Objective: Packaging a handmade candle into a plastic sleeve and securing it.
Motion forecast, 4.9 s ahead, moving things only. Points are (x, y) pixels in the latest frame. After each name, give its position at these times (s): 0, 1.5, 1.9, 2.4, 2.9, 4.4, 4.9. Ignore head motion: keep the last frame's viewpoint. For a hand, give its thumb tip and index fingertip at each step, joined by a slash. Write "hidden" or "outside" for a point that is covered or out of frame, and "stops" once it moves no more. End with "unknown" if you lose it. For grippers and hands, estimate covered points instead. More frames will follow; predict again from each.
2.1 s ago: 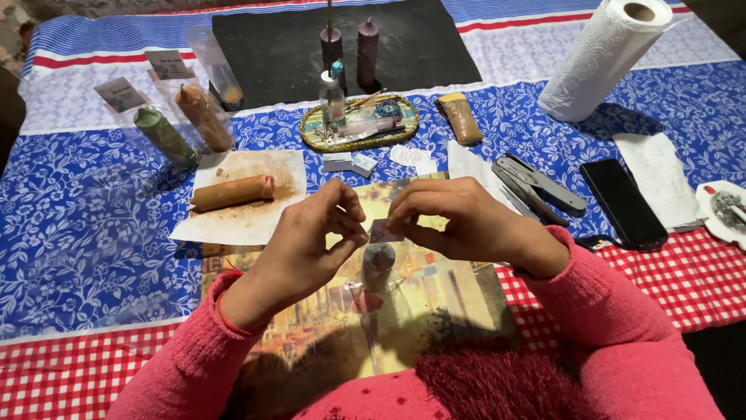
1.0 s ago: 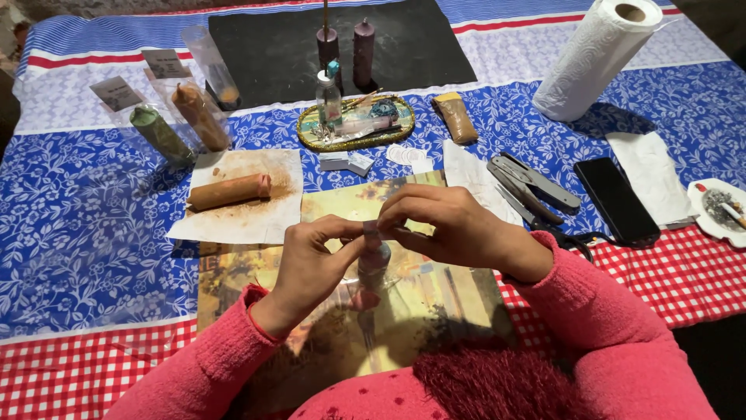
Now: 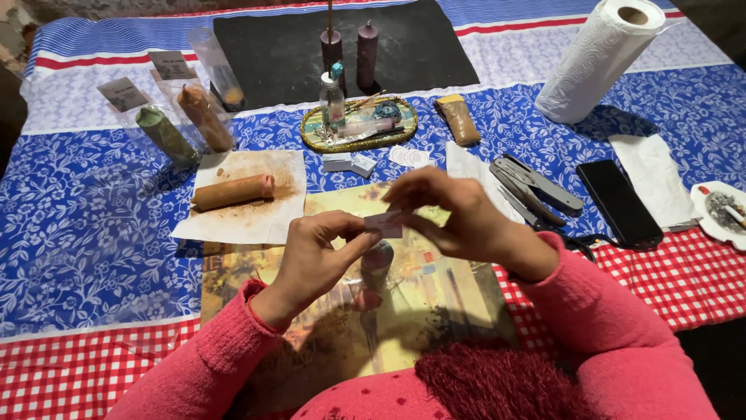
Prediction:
gray metal stapler: (537, 188) (494, 153) (411, 205) (404, 225) (404, 230) (398, 218) (387, 235)
left hand: (374, 239)/(376, 229) (374, 237)/(374, 230) (372, 235)/(374, 225) (371, 235)/(374, 225) (370, 237)/(376, 224) (366, 238)/(362, 226) (363, 239)/(359, 228)
right hand: (401, 221)/(394, 190) (538, 167)/(523, 132) (456, 177)/(414, 150) (406, 196)/(411, 174) (401, 200)/(404, 180) (415, 180)/(418, 156) (395, 201)/(413, 187)

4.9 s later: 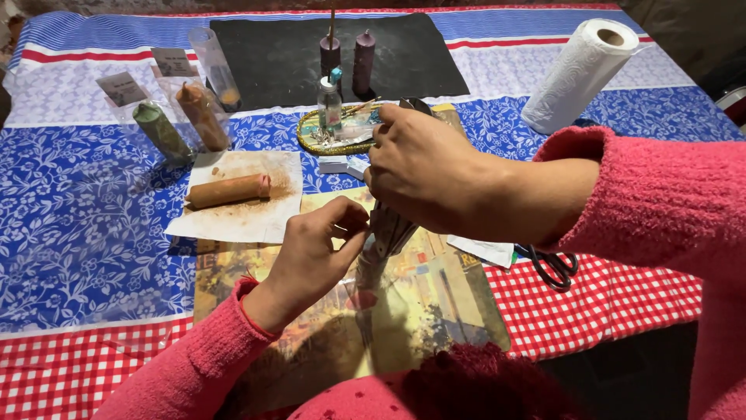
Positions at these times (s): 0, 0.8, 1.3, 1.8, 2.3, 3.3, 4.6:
gray-green candle in clear plastic sleeve: (371, 264) (370, 268) (379, 261) (376, 261) (375, 259) (360, 235) (369, 243)
small printed label card: hidden hidden (388, 223) (385, 224) (387, 229) (346, 187) (350, 191)
gray metal stapler: (394, 224) (392, 239) (485, 169) (470, 203) (458, 203) (465, 207) (465, 207)
left hand: (366, 231)/(363, 220) (366, 236)/(366, 227) (373, 243)/(369, 221) (388, 287)/(379, 230) (376, 283)/(374, 248) (375, 269)/(354, 251) (370, 289)/(353, 293)
right hand: (399, 194)/(416, 181) (403, 212)/(427, 201) (540, 164)/(525, 141) (460, 229)/(493, 205) (446, 225)/(473, 187) (371, 257)/(375, 248) (391, 283)/(403, 280)

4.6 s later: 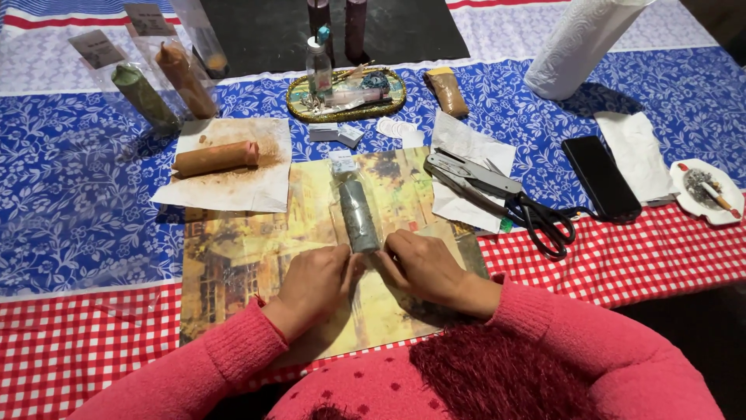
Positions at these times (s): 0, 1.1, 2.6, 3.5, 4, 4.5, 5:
gray-green candle in clear plastic sleeve: (358, 216) (339, 204) stops
small white paper square: (413, 139) (408, 139) (440, 108) hidden hidden hidden hidden
small white printed paper labels: (395, 127) (395, 127) (395, 127) (385, 127) (387, 126) (380, 125) hidden
left hand: (359, 262)/(342, 266) (344, 275)/(332, 281) (338, 256)/(327, 267) (337, 254)/(324, 264) (334, 242)/(315, 255) (353, 219)/(348, 212) (346, 213)/(341, 212)
right hand: (380, 256)/(393, 253) (415, 140)/(420, 134) (442, 101)/(443, 94) (405, 130)/(400, 123) (394, 133)/(399, 124) (387, 120)/(392, 120) (380, 126)/(376, 120)

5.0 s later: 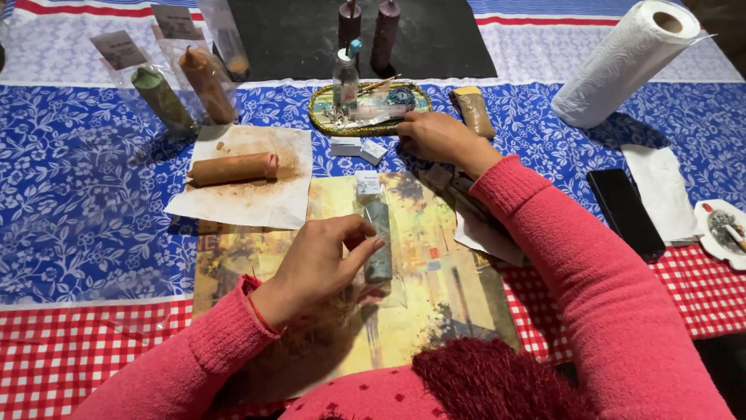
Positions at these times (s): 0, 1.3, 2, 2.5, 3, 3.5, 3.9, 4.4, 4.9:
round white sticker: hidden (414, 147) (400, 179) (401, 235) (402, 228) (401, 237) stops
left hand: (380, 241)/(373, 239) (404, 138)/(399, 135) (390, 168)/(386, 171) (399, 219)/(396, 221) (403, 223)/(407, 207) (406, 232)/(408, 225) stops
right hand: (408, 144)/(404, 137) (411, 146)/(411, 121) (414, 157)/(409, 148) (416, 223)/(410, 208) (420, 229)/(420, 215) (425, 231)/(417, 224) stops

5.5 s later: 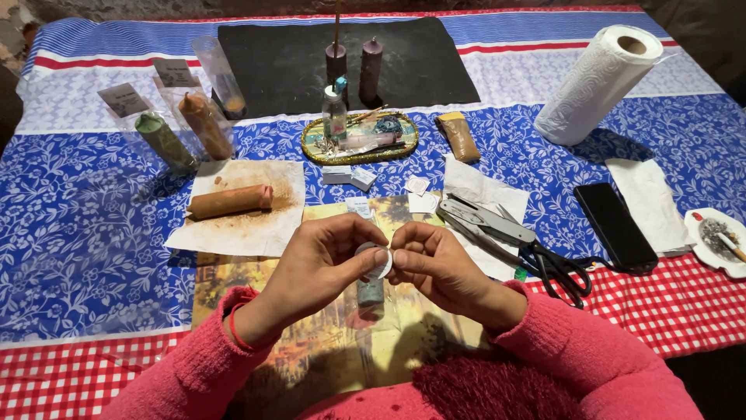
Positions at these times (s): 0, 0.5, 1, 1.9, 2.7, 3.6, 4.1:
round white sticker: (380, 261) (380, 262) (380, 262) (380, 267) (378, 281) (393, 277) (362, 228)
left hand: (382, 255)/(387, 248) (381, 255)/(385, 249) (381, 255)/(385, 249) (382, 262)/(387, 252) (382, 274)/(389, 271) (388, 278)/(388, 270) (355, 225)/(353, 215)
right hand: (401, 256)/(393, 252) (400, 254)/(393, 248) (399, 254)/(391, 248) (399, 259)/(394, 252) (399, 274)/(396, 264) (396, 264)/(401, 250) (441, 157)/(440, 151)

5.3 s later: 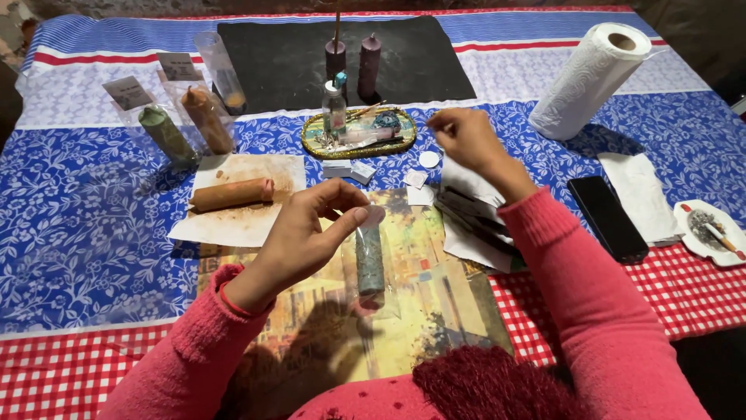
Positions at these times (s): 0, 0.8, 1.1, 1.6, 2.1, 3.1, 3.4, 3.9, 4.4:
gray-green candle in clear plastic sleeve: (369, 257) (369, 257) (369, 257) (366, 253) (367, 253) (363, 247) stops
round white sticker: (372, 215) (377, 269) (376, 268) (374, 266) (372, 317) (367, 287) (371, 288) stops
left hand: (367, 213)/(367, 210) (375, 275)/(374, 267) (326, 286)/(335, 279) (345, 318)/(369, 309) (338, 313)/(352, 306) (357, 314)/(369, 309) (368, 309)/(362, 298) (370, 309)/(365, 292) (371, 297)/(363, 269)
right hand: (437, 131)/(427, 123) (384, 280)/(392, 275) (412, 276)/(404, 249) (394, 296)/(381, 265) (403, 313)/(381, 308) (390, 306)/(380, 287) (389, 302)/(385, 285) (390, 300)/(387, 284) (386, 288)/(391, 268)

